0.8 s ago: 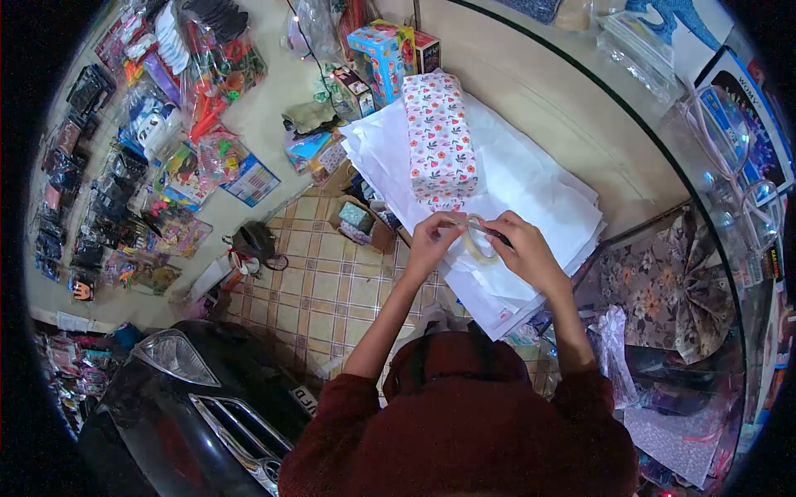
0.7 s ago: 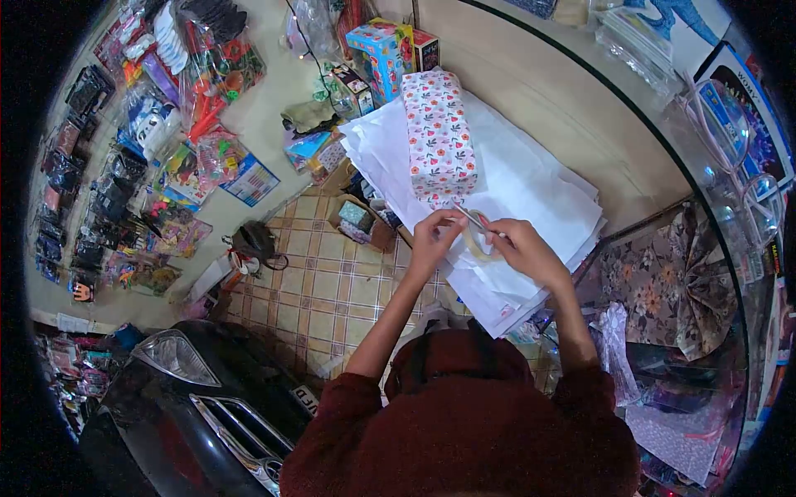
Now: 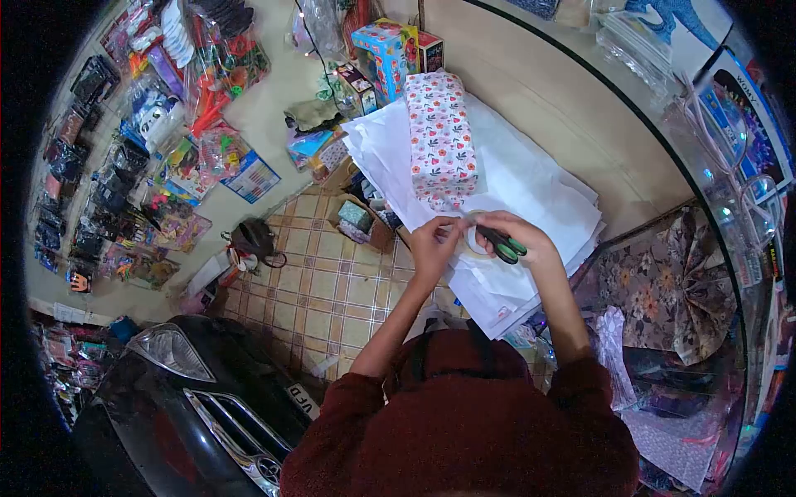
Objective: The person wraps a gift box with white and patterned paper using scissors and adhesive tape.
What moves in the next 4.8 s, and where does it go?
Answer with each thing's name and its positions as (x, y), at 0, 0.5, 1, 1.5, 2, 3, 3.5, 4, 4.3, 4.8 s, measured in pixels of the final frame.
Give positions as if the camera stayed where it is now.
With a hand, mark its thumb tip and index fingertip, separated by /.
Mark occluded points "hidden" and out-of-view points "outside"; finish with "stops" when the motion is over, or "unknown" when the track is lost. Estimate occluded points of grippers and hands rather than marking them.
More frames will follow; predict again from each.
green-and-black scissors: (495, 239) (518, 202) (512, 225) (512, 225) (512, 225) (513, 227) (523, 213) (467, 274) (465, 259) (469, 254)
roll of clear tape: (480, 239) (476, 235) (461, 234) (480, 236) (498, 227) (489, 209) stops
left hand: (461, 228)/(456, 223) (452, 227)/(451, 222) (438, 220)/(439, 219) (422, 216)/(427, 214) (393, 219)/(401, 217) (375, 235)/(412, 233) (376, 239)/(411, 234) (377, 239)/(409, 228) (379, 242)/(410, 229) (384, 247)/(413, 238)
right hand: (480, 215)/(466, 226) (515, 211)/(522, 198) (464, 254)/(469, 245) (501, 238)/(493, 252) (498, 231)/(496, 228) (516, 252)/(526, 226) (519, 243)/(522, 224) (474, 279)/(462, 292) (472, 264)/(457, 280) (476, 258)/(457, 275)

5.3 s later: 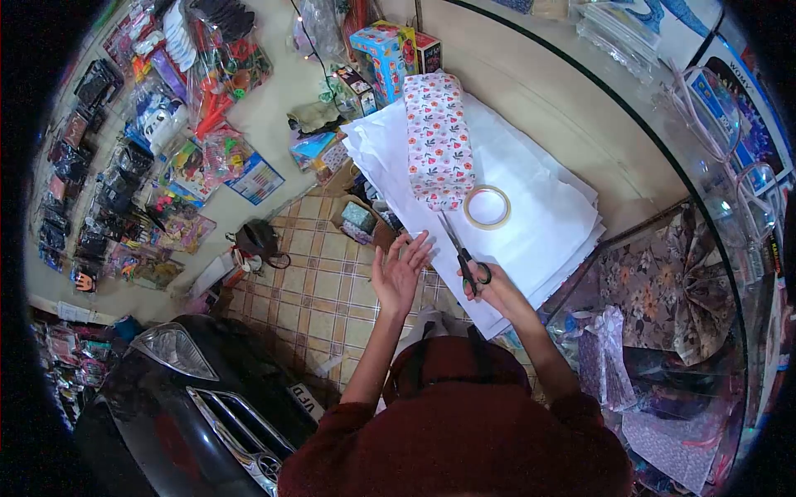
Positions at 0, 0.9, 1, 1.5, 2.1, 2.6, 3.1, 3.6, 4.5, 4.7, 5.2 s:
floral gift-wrapped box: (439, 137) (439, 137) (439, 137) (439, 137) (439, 137) (439, 137) (439, 137) (438, 136) (462, 159) stops
green-and-black scissors: (463, 256) (493, 224) (507, 210) (524, 215) (518, 215) stops
roll of clear tape: (486, 206) (486, 206) (486, 206) (486, 206) (493, 210) (528, 193) stops
left hand: (377, 248)/(408, 237) (359, 244)/(383, 229) (355, 245)/(379, 229) (364, 245)/(388, 232) (358, 240)/(405, 218) (341, 239)/(387, 211) (340, 237)/(381, 210) (354, 237)/(370, 212) (471, 241)/(416, 198) (443, 241)/(398, 203) (420, 241)/(390, 199)
right hand: (471, 261)/(458, 274) (511, 244)/(504, 216) (523, 230)/(520, 207) (536, 237)/(543, 219) (494, 237)/(495, 230) (494, 208)/(495, 196) (440, 218)/(428, 196) (433, 205)/(430, 199) (468, 213)/(490, 218) (469, 240)/(475, 231) (468, 206)/(495, 172)

